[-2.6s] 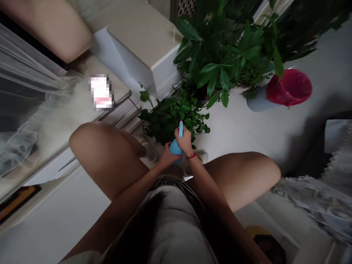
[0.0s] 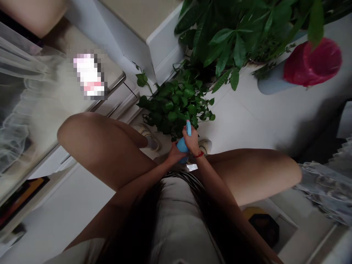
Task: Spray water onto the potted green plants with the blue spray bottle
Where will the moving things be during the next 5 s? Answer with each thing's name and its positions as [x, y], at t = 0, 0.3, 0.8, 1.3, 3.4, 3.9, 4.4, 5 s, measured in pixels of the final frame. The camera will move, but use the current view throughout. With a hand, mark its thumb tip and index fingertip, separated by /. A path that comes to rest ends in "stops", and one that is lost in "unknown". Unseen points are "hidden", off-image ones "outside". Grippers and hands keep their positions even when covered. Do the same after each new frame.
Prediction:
blue spray bottle: [183, 143] [184, 142] [181, 139] [179, 137] [188, 140] [188, 143] [181, 142] [176, 138]
right hand: [183, 130]/[183, 129] [182, 129]/[183, 128] [177, 125]/[178, 126] [176, 121]/[178, 122] [190, 125]/[191, 126] [188, 129]/[189, 130] [180, 127]/[181, 128] [174, 123]/[174, 122]

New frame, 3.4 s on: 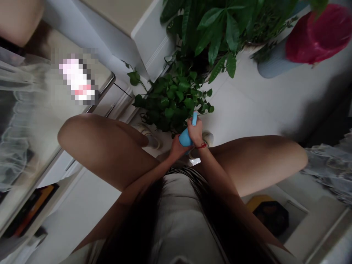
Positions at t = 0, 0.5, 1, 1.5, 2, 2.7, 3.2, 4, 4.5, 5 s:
blue spray bottle: [187, 136] [187, 138] [180, 138] [175, 134] [178, 132] [185, 133] [184, 135] [184, 132] [185, 124] [185, 124]
left hand: [191, 147]/[183, 136] [193, 151]/[184, 140] [187, 149]/[178, 138] [185, 144]/[173, 134] [187, 142]/[176, 132] [192, 144]/[182, 133] [192, 146]/[181, 136] [190, 143]/[181, 133] unknown
right hand: [188, 120]/[189, 121] [186, 124]/[187, 125] [177, 123]/[178, 124] [171, 119]/[171, 119] [175, 117]/[174, 116] [184, 118]/[184, 117] [181, 121]/[181, 121] [182, 117]/[182, 117] [180, 109]/[185, 110] [182, 103]/[185, 111]

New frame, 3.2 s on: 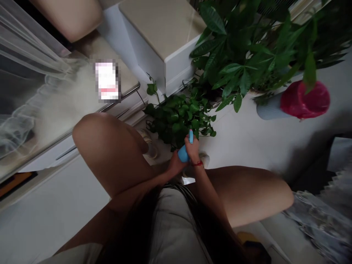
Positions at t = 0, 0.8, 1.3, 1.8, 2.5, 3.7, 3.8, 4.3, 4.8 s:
blue spray bottle: [185, 152] [185, 149] [189, 142] [189, 142] [187, 140] [182, 145] [183, 146] [181, 147] [183, 152]
right hand: [185, 138]/[185, 137] [187, 134]/[187, 135] [188, 127]/[191, 129] [191, 122]/[192, 130] [189, 122]/[189, 126] [179, 128]/[180, 131] [179, 129]/[180, 132] [176, 133]/[177, 134] [178, 139]/[180, 139]

